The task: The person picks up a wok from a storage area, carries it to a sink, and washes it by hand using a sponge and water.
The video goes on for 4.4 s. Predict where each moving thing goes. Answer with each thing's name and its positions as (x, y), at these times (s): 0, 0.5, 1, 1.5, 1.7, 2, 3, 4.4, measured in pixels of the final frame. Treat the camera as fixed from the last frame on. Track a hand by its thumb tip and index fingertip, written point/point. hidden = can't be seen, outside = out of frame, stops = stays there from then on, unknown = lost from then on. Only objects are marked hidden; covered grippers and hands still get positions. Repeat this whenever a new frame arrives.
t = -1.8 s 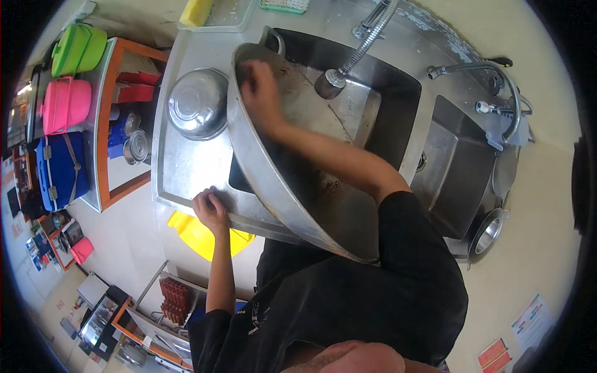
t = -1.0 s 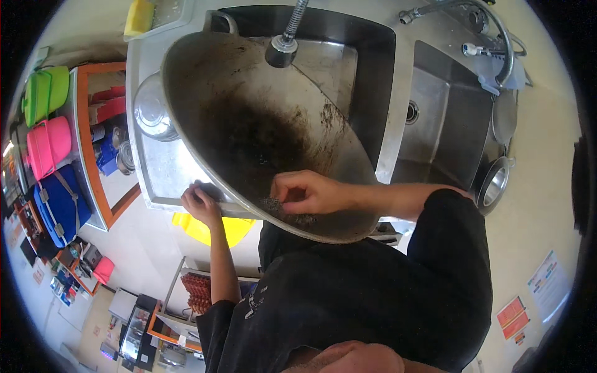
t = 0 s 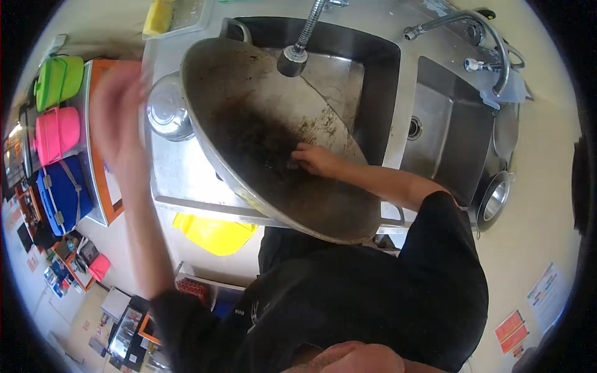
large metal wok: (277, 145) (267, 157) (269, 156) (272, 158) (275, 158) (259, 165) (259, 167) (264, 158)
steel wool scrubber: (294, 163) hidden hidden hidden (326, 153) (322, 142) (308, 113) (222, 186)
flexible chrome spray faucet: (292, 61) (335, 85) (326, 81) (328, 81) (332, 81) (317, 85) (306, 79) (282, 79)
left hand: (135, 100)/(132, 80) (344, 58)/(334, 58) (336, 62)/(327, 59) (340, 61)/(326, 59) (349, 58)/(328, 62) (340, 49)/(306, 58) (320, 45)/(287, 39) (313, 51)/(285, 41)
right hand: (301, 161)/(296, 157) (322, 163)/(321, 164) (339, 146)/(337, 144) (326, 176)/(322, 174) (330, 157)/(326, 154) (319, 176)/(313, 171) (303, 131)/(302, 114) (270, 203)/(238, 180)

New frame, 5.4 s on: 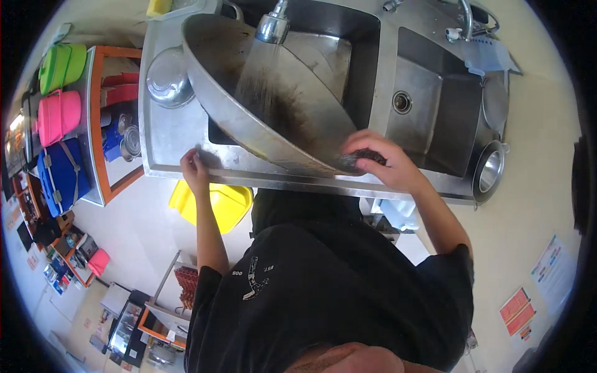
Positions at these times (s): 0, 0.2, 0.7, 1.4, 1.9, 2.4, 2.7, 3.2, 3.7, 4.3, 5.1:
large metal wok: (266, 103) (272, 101) (267, 105) (267, 105) (267, 105) (273, 105) (268, 118) (270, 108) (267, 108) (268, 109) (273, 116)
steel wool scrubber: (354, 160) (356, 177) (243, 107) (310, 37) (286, 47) (292, 134) (267, 97) (222, 32) (184, 15) hidden hidden
right hand: (358, 169)/(349, 158) (367, 179)/(363, 173) (290, 122)/(262, 120) (293, 18)/(290, 11) (280, 49)/(276, 46) (297, 135)/(291, 132) (249, 40)/(247, 34) (214, 33)/(215, 28) (199, 19)/(196, 11) (228, 40)/(227, 37) (280, 58)/(280, 51)

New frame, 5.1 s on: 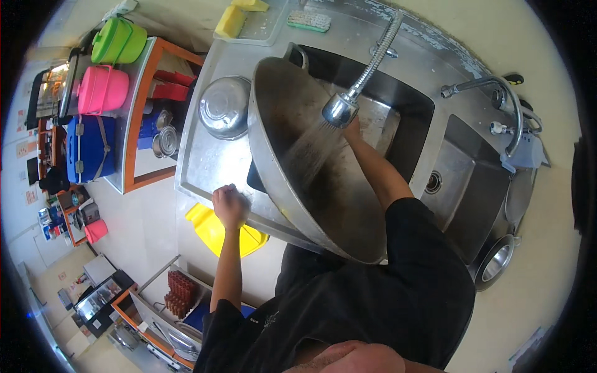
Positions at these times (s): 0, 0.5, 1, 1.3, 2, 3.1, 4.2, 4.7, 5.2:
steel wool scrubber: hidden hidden hidden hidden hidden hidden hidden (386, 136) (388, 104)
left hand: (233, 193)/(231, 187) (233, 192)/(233, 185) (233, 191)/(233, 185) (232, 192)/(231, 186) (233, 188)/(233, 183) (232, 189)/(232, 185) (202, 132)/(199, 127) (242, 33)/(232, 25) (225, 21)/(221, 23)
right hand: (334, 112)/(337, 105) (355, 139)/(358, 135) (285, 147)/(281, 122) (309, 125)/(303, 111) (286, 79)/(295, 58) (282, 190)/(272, 162) (330, 135)/(328, 143) (379, 132)/(380, 131) (400, 59)/(398, 68)

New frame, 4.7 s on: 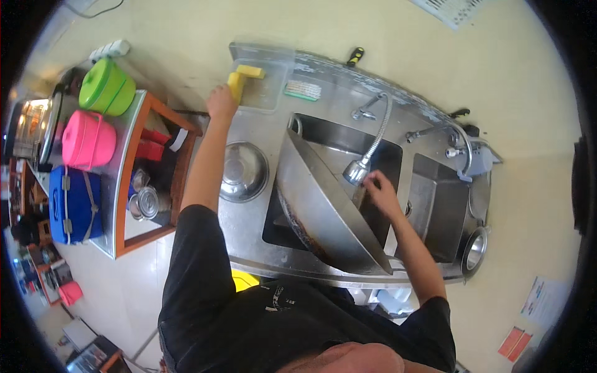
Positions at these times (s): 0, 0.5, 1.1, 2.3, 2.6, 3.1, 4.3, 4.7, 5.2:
large metal wok: (326, 207) (326, 207) (326, 207) (326, 207) (326, 207) (325, 208) (300, 227) stops
steel wool scrubber: (371, 183) (368, 157) (363, 131) hidden hidden (320, 208) hidden hidden hidden
yellow sponge: (235, 86) (229, 86) (242, 84) (349, 214) (364, 232) hidden (229, 151) (210, 191) (214, 192)
left hand: (237, 98)/(226, 90) (223, 86)/(216, 87) (225, 86)/(230, 81) (331, 207)/(340, 195) (376, 203)/(388, 192) (205, 149)/(214, 147) (201, 157)/(196, 144) (187, 196)/(184, 188) (187, 196)/(186, 190)
right hand: (366, 181)/(366, 180) (370, 116)/(367, 123) (368, 138)/(364, 133) (353, 228)/(361, 193) (359, 248)/(359, 230) (301, 237)/(290, 225) (293, 192)/(301, 178) (316, 218)/(319, 203) (330, 248)/(327, 231)

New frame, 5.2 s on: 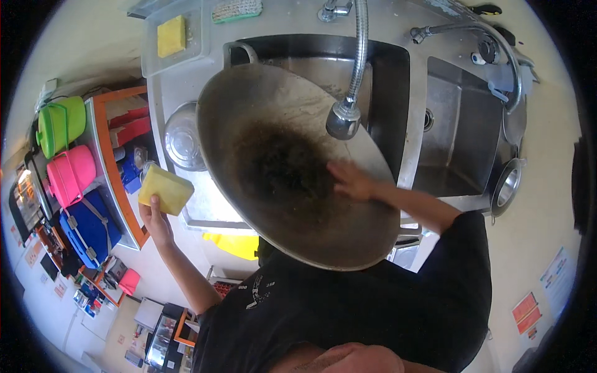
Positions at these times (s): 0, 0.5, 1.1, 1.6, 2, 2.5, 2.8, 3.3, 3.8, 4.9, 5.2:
large metal wok: (297, 170) (301, 173) (298, 157) (307, 173) (308, 181) (306, 166) (306, 149) (302, 160) (304, 175) (292, 154) (314, 183)
steel wool scrubber: hidden hidden hidden (334, 200) (359, 207) (347, 185) (341, 175) (233, 75) (230, 149) (236, 169) (237, 173)
yellow sponge: (166, 189) (191, 194) (236, 225) (258, 218) (250, 212) (152, 157) (157, 108) (180, 25) stops
left hand: (152, 196)/(153, 186) (176, 198)/(176, 187) (221, 226)/(219, 218) (248, 218)/(243, 211) (241, 217)/(239, 210) (141, 159)/(144, 149) (147, 128)/(147, 113) (250, 222)/(244, 219) (251, 213)/(246, 212) (262, 248)/(212, 224) (273, 224)/(215, 194)
right hand: (330, 189)/(325, 165) (298, 228)/(276, 202) (365, 191)/(358, 176) (340, 202)/(321, 191) (362, 209)/(355, 205) (292, 184)/(284, 176) (344, 177)/(339, 171) (232, 82)/(233, 70) (227, 146)/(220, 141) (302, 105)/(302, 98) (240, 178)/(234, 170)

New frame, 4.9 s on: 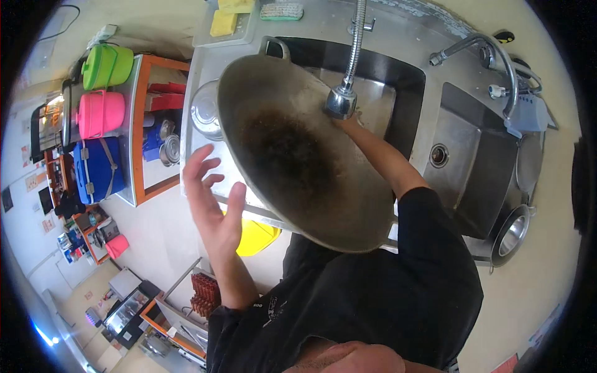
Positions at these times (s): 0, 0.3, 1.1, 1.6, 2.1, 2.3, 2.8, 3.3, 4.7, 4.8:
large metal wok: (303, 157) (305, 158) (298, 164) (296, 169) (289, 165) (295, 162) (296, 156) (304, 155) (319, 153) (315, 153)
steel wool scrubber: (243, 137) (243, 142) (241, 172) (215, 143) (267, 100) (282, 90) (308, 72) (315, 85) hidden hidden
left hand: (234, 185)/(201, 151) (252, 170)/(214, 132) (222, 165)/(206, 134) (212, 169)/(200, 137) (226, 174)/(199, 140) (233, 174)/(205, 136) (242, 173)/(212, 134) (242, 173)/(211, 135) (268, 196)/(258, 188) (267, 196)/(257, 188)
right hand: (324, 114)/(325, 108) (244, 147)/(242, 138) (242, 182)/(240, 173) (230, 155)/(226, 148) (324, 186)/(318, 181) (285, 129)/(280, 125) (308, 66)/(310, 62) (312, 90)/(314, 79) (357, 192)/(355, 184) (351, 217)/(346, 208)

